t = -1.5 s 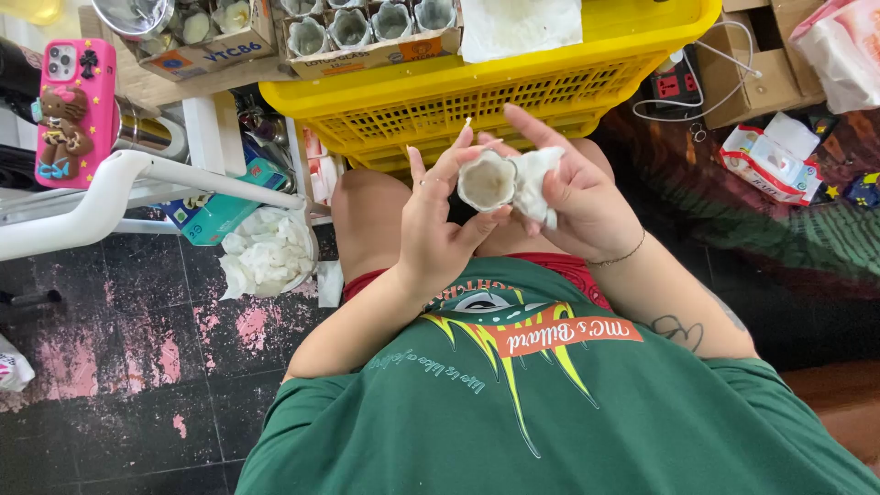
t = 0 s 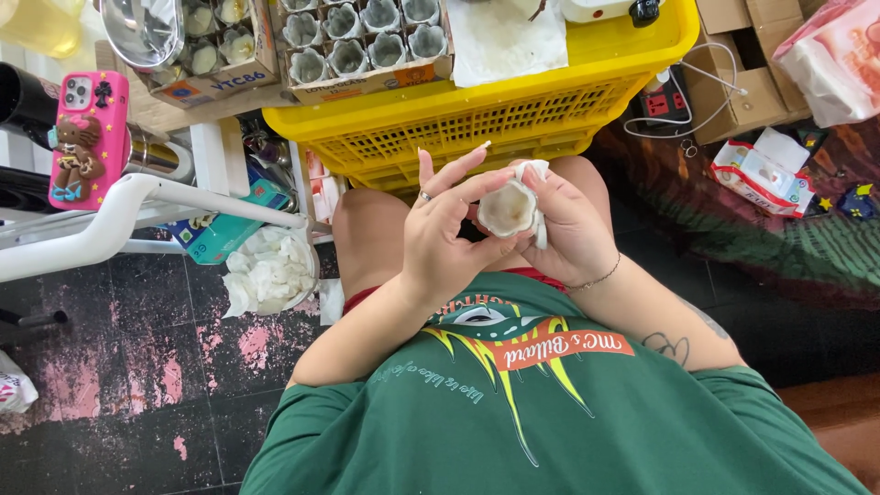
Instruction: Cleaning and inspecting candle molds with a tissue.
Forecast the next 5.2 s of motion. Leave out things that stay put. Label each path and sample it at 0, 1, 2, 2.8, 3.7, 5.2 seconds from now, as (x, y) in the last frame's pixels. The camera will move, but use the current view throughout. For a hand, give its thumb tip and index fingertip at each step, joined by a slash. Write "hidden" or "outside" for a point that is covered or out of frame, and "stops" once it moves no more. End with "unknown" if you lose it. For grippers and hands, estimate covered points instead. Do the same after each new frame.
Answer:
white flower-shaped candle mold: (507, 208) (520, 188) (518, 218) (510, 202) (495, 189) (480, 203)
crumpled white tissue: (536, 193) (556, 175) (541, 188) (536, 222) (531, 217) (509, 183)
left hand: (523, 231)/(503, 183) (544, 223)/(497, 157) (535, 239)/(508, 183) (516, 224)/(499, 175) (519, 209)/(483, 149) (494, 226)/(483, 166)
right hand: (539, 167)/(508, 172) (555, 154)/(522, 159) (544, 126)/(478, 132) (536, 165)/(487, 141) (542, 177)/(527, 150) (528, 170)/(497, 155)

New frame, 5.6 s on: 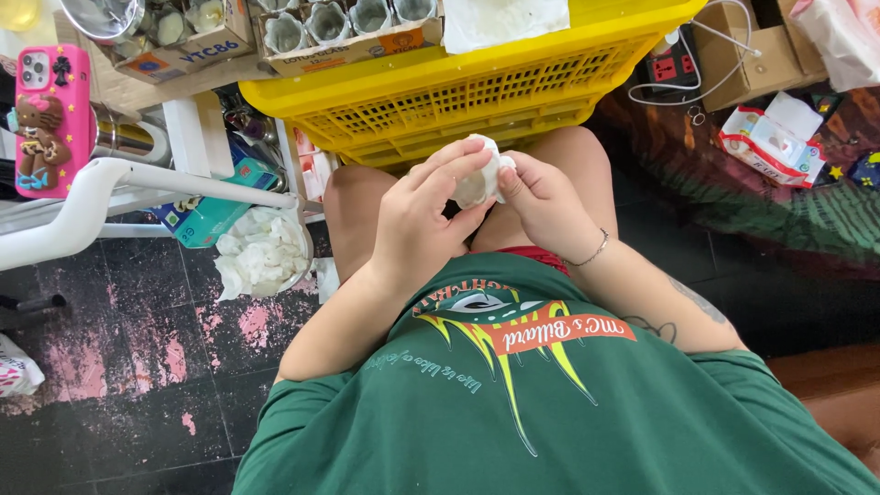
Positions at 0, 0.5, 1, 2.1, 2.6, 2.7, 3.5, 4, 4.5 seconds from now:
white flower-shaped candle mold: (472, 183) (475, 177) (367, 27) hidden hidden hidden hidden hidden hidden
white flower-shaped candle mold: hidden hidden hidden hidden hidden hidden (469, 100) (493, 166) (492, 167)
crumpled white tissue: (495, 165) (504, 151) (494, 162) (558, 131) (560, 130) (562, 132) (565, 154) (525, 268) (496, 261)
left hand: (491, 197)/(483, 154) (492, 194)/(478, 149) (394, 42)/outside outside outside outside (485, 139)/(465, 70) (515, 184)/(470, 138) (509, 187)/(469, 139)
right hand: (501, 172)/(479, 174) (526, 152)/(496, 149) (505, 167)/(475, 161) (574, 126)/(542, 126) (575, 125)/(542, 126) (579, 127)/(546, 127) (583, 155)/(555, 129) (544, 274)/(528, 268) (507, 267)/(505, 256)

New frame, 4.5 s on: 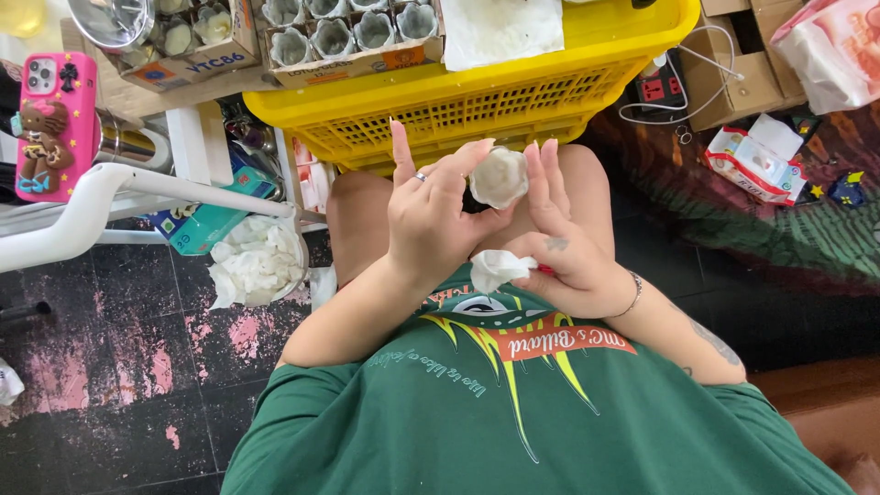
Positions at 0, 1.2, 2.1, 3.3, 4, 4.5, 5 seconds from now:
white flower-shaped candle mold: (498, 177) (447, 174) (424, 171) (429, 173) (443, 179) (453, 188) (479, 208)
crumpled white tissue: (499, 269) (589, 129) (488, 5) (495, 20) (565, 170) (522, 278) (519, 250)
left hand: (514, 198)/(477, 150) (465, 193)/(434, 151) (442, 188)/(410, 152) (447, 191)/(413, 154) (466, 193)/(421, 153) (478, 197)/(421, 169) (495, 226)/(464, 182)
right hand: (510, 275)/(508, 264) (614, 133)/(587, 121) (499, 18)/(499, 7) (512, 17)/(517, 20) (598, 153)/(568, 165) (550, 275)/(516, 275) (534, 256)/(513, 248)

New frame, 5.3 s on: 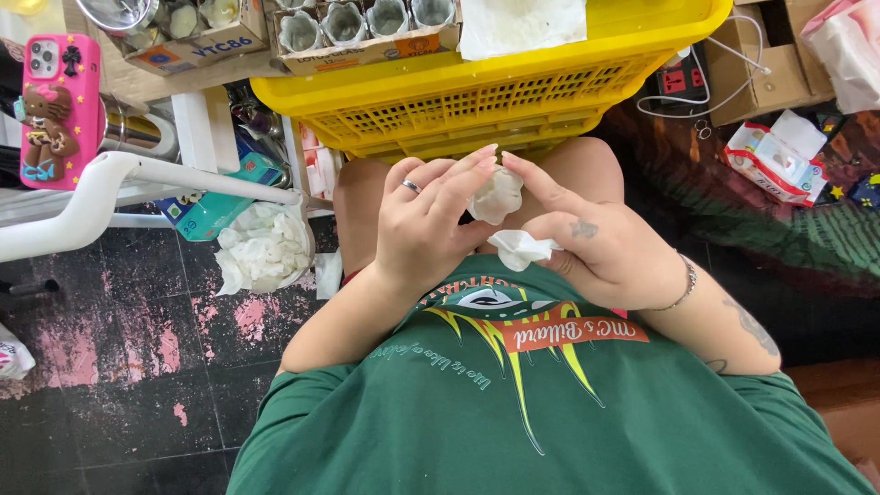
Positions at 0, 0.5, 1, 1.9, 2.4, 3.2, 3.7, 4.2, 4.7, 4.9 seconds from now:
white flower-shaped candle mold: (496, 194) (492, 186) (417, 165) (393, 164) (405, 160) (458, 163) (462, 167) (459, 166) (461, 184) (473, 184)
crumpled white tissue: (521, 249) (529, 250) (522, 41) (537, 77) (543, 94) (503, 318) (467, 314) (621, 261) (613, 159) (567, 142)
left hand: (498, 206)/(485, 164) (496, 208)/(484, 150) (442, 179)/(399, 141) (421, 172)/(371, 141) (434, 172)/(384, 138) (479, 155)/(434, 144) (481, 162)/(441, 150) (486, 183)/(439, 139) (486, 211)/(459, 146) (501, 218)/(472, 152)
right hand: (536, 255)/(523, 239) (549, 264)/(536, 251) (530, 29)/(525, 23) (510, 35)/(527, 31) (541, 63)/(552, 76) (515, 291)/(467, 294) (483, 302)/(476, 312) (645, 210)/(620, 251) (652, 130)/(613, 149) (594, 160)/(588, 124)

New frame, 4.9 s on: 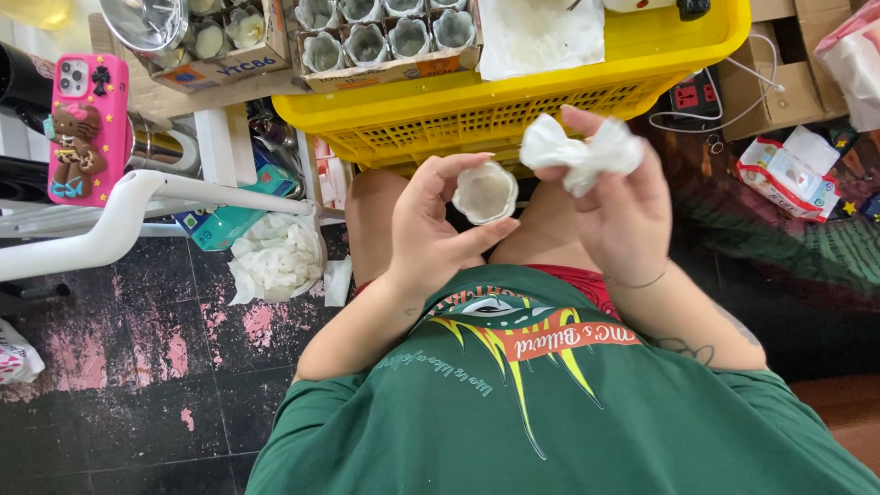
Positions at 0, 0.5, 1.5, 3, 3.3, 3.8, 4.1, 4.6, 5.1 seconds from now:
white flower-shaped candle mold: (485, 193) (528, 209) (535, 257) (481, 205) (478, 198) (493, 197) (509, 192) (501, 173) (532, 205)
crumpled white tissue: (580, 151) (546, 171) (597, 289) hidden hidden (601, 73) (590, 130) (530, 155) (524, 159)
left hand: (513, 226)/(485, 160) (535, 216)/(535, 182) (538, 293)/(541, 235) (481, 232)/(477, 182) (477, 223)/(473, 174) (486, 231)/(491, 167) (518, 229)/(507, 161) (517, 193)/(482, 152) (532, 220)/(519, 190)
right hand: (608, 170)/(602, 134) (567, 180)/(528, 167) (618, 290)/(624, 297) (520, 16)/(537, 29) (525, 25)/(540, 39) (622, 42)/(580, 45) (628, 114)/(577, 119) (541, 181)/(520, 166) (555, 166)/(518, 162)

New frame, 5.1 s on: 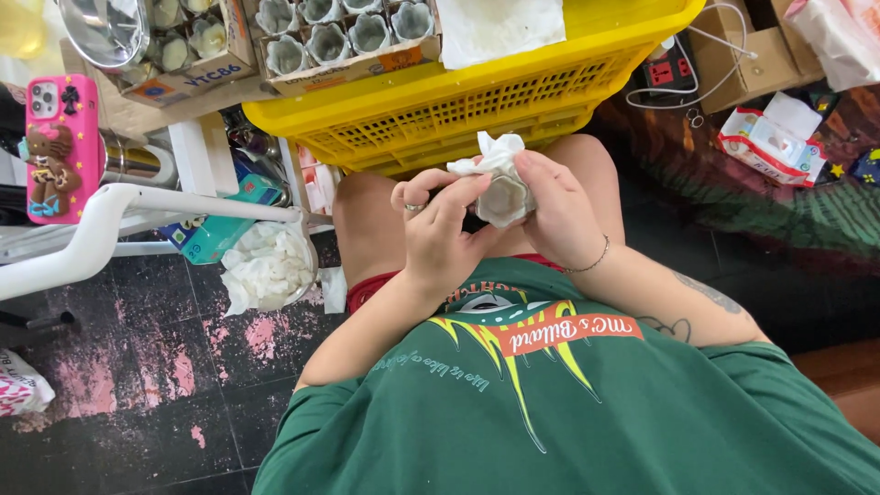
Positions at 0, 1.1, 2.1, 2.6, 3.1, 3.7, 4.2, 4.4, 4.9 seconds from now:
white flower-shaped candle mold: (503, 198) (499, 199) (508, 198) (500, 217) (528, 217) (529, 207) (513, 203) (503, 203) (490, 174)
crumpled white tissue: (494, 154) (517, 162) (511, 158) (533, 203) (533, 179) (520, 166) (516, 169) (519, 183) (543, 182)
left hand: (506, 213)/(486, 183) (505, 207)/(478, 181) (520, 225)/(495, 181) (512, 241)/(492, 189) (527, 233)/(527, 194) (537, 227)/(522, 185) (519, 221)/(502, 183) (508, 213)/(492, 183) (501, 189)/(477, 148)
right hand: (524, 159)/(488, 157) (521, 172)/(484, 150) (542, 160)/(480, 170) (524, 194)/(493, 172) (546, 169)/(497, 176) (534, 167)/(509, 180) (539, 159)/(489, 164) (529, 164)/(497, 170) (544, 162)/(526, 156)

